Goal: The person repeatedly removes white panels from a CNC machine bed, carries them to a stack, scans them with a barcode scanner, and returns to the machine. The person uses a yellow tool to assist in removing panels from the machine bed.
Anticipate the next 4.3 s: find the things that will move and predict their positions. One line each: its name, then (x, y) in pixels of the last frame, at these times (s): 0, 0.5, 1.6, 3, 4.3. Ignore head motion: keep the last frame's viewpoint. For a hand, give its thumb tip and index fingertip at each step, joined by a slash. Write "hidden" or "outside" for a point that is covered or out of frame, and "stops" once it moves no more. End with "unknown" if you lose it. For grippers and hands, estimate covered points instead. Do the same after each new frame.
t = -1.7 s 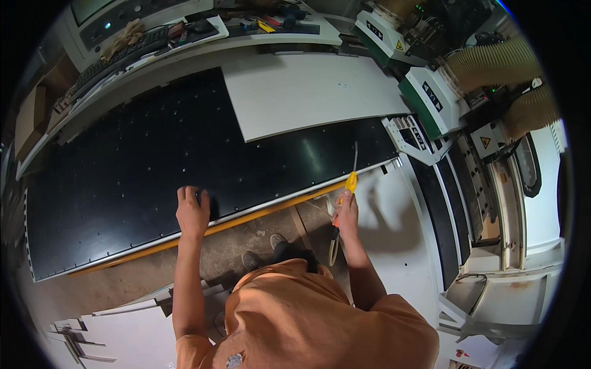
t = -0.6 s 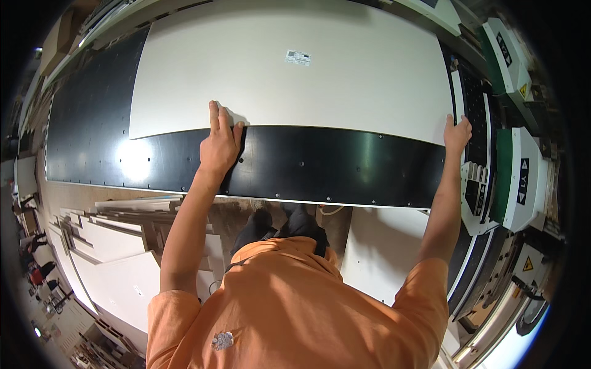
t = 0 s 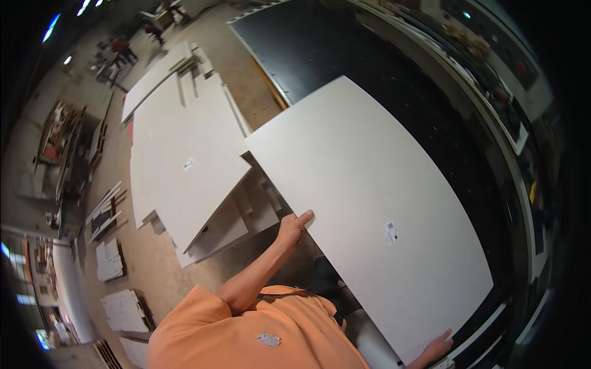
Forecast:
long white panel: (374, 212) (171, 272) outside outside outside
left hand: (310, 210)/(305, 223) (154, 288)/(163, 287) outside outside outside
right hand: (452, 325)/(453, 334) (409, 239)/(416, 241) (102, 294)/(107, 287) outside outside

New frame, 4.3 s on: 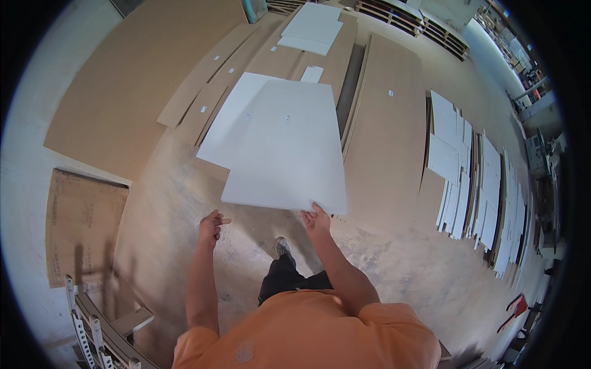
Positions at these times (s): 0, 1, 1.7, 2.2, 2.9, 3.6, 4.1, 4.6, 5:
long white panel: (288, 148) (327, 153) hidden hidden hidden hidden hidden hidden hidden
left hand: (217, 212)/(221, 218) (357, 242)/(353, 245) (448, 269)/(447, 266) (477, 291)/(477, 289) (484, 323)/(484, 320) outside outside outside outside
right hand: (314, 203)/(313, 201) (420, 305)/(418, 303) (387, 347)/(386, 346) (431, 340)/(428, 340) (466, 358)/(465, 356) outside outside outside outside

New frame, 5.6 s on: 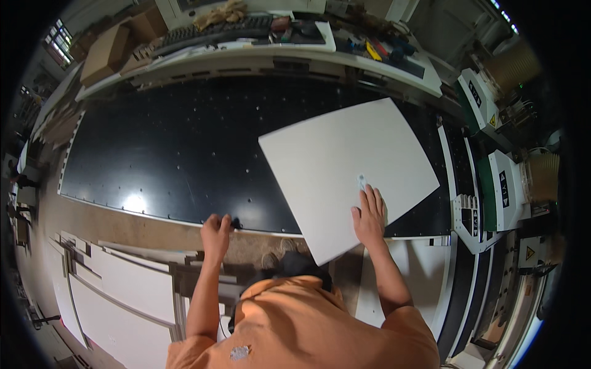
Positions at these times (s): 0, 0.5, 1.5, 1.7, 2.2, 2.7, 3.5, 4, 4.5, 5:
short white panel: (346, 173) (367, 154) (386, 146) (398, 131) (418, 127) (426, 132) (413, 138) (423, 148) stops
left hand: (228, 215)/(226, 226) (213, 190)/(209, 198) (187, 199)/(183, 208) (185, 198)/(182, 208) (181, 199)/(178, 208) (180, 199)/(177, 207) (200, 194)/(197, 200) (247, 307)/(245, 309) (240, 357)/(240, 359) (245, 357)/(244, 356)
right hand: (355, 209)/(363, 191) (346, 203)/(356, 185) (344, 192)/(356, 178) (352, 169)/(364, 158) (384, 157)/(391, 149) (404, 162)/(407, 155) (408, 158)/(410, 153) (352, 159)/(358, 149) (294, 216)/(299, 194) (297, 207)/(295, 189)

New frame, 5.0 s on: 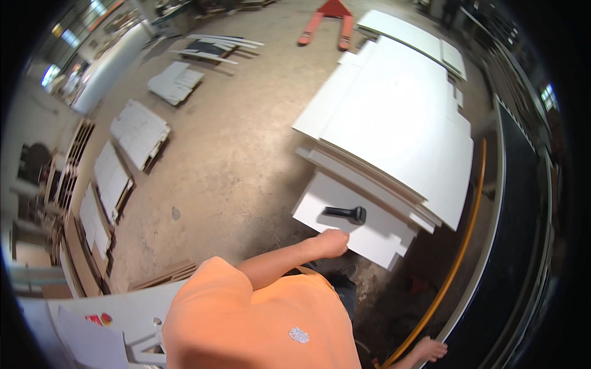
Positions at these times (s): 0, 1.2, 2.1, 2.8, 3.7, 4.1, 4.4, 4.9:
yellow air blow gun: (379, 368) (379, 368) (379, 368) (379, 368) outside outside (441, 359) (432, 354)
left hand: (343, 246)/(340, 242) (347, 254)/(345, 250) (360, 276)/(359, 267) (382, 314)/(386, 306) (471, 311)/(470, 304) (470, 309)/(469, 303) stops
right hand: (431, 342)/(446, 347) (357, 302)/(356, 300) (348, 333)/(348, 332) (342, 362)/(341, 366) outside outside/(386, 363) (410, 356)/(409, 345) (407, 351)/(404, 340)

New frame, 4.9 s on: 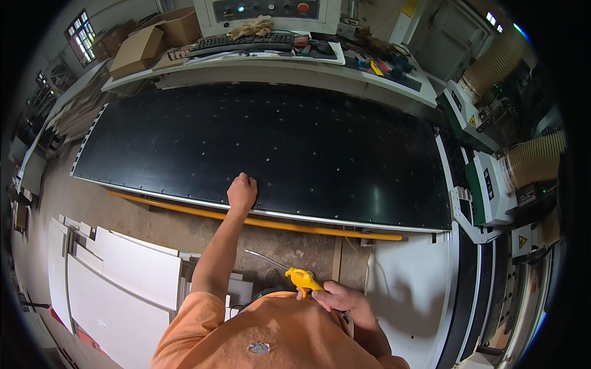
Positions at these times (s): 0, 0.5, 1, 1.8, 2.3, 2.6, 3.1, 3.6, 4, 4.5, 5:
yellow air blow gun: (303, 280) (383, 246) (421, 274) (427, 277) (401, 265) (359, 265) (318, 291) (333, 283) (331, 282) (341, 271) (396, 254)
right hand: (312, 291)/(302, 296) (377, 253)/(365, 260) (408, 277)/(395, 273) (416, 283)/(402, 280) (398, 270)/(380, 273) (362, 270)/(343, 276) (325, 295)/(311, 301) (337, 286)/(322, 294) (335, 285)/(321, 294) (344, 276)/(331, 283) (386, 259)/(373, 266)

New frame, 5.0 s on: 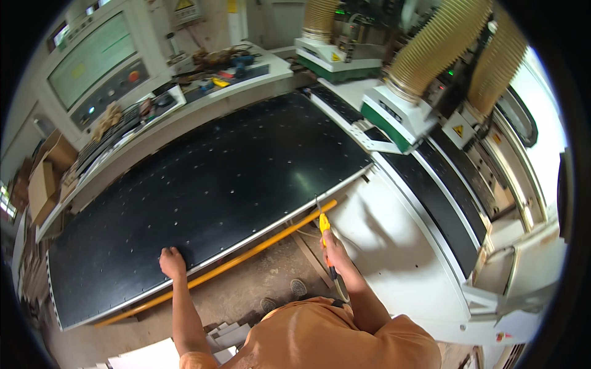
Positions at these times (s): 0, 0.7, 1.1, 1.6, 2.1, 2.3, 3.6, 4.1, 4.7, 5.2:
yellow air blow gun: (324, 225) (385, 223) (396, 224) (364, 216) (331, 234) (300, 258) (378, 192) (349, 201) (281, 282) (278, 298)
right hand: (326, 232)/(322, 245) (383, 228)/(371, 232) (395, 228)/(381, 230) (366, 222)/(354, 230) (335, 238)/(327, 250) (310, 261)/(303, 273) (382, 201)/(370, 212) (351, 209)/(342, 223) (288, 277)/(285, 296) (283, 299)/(283, 308)

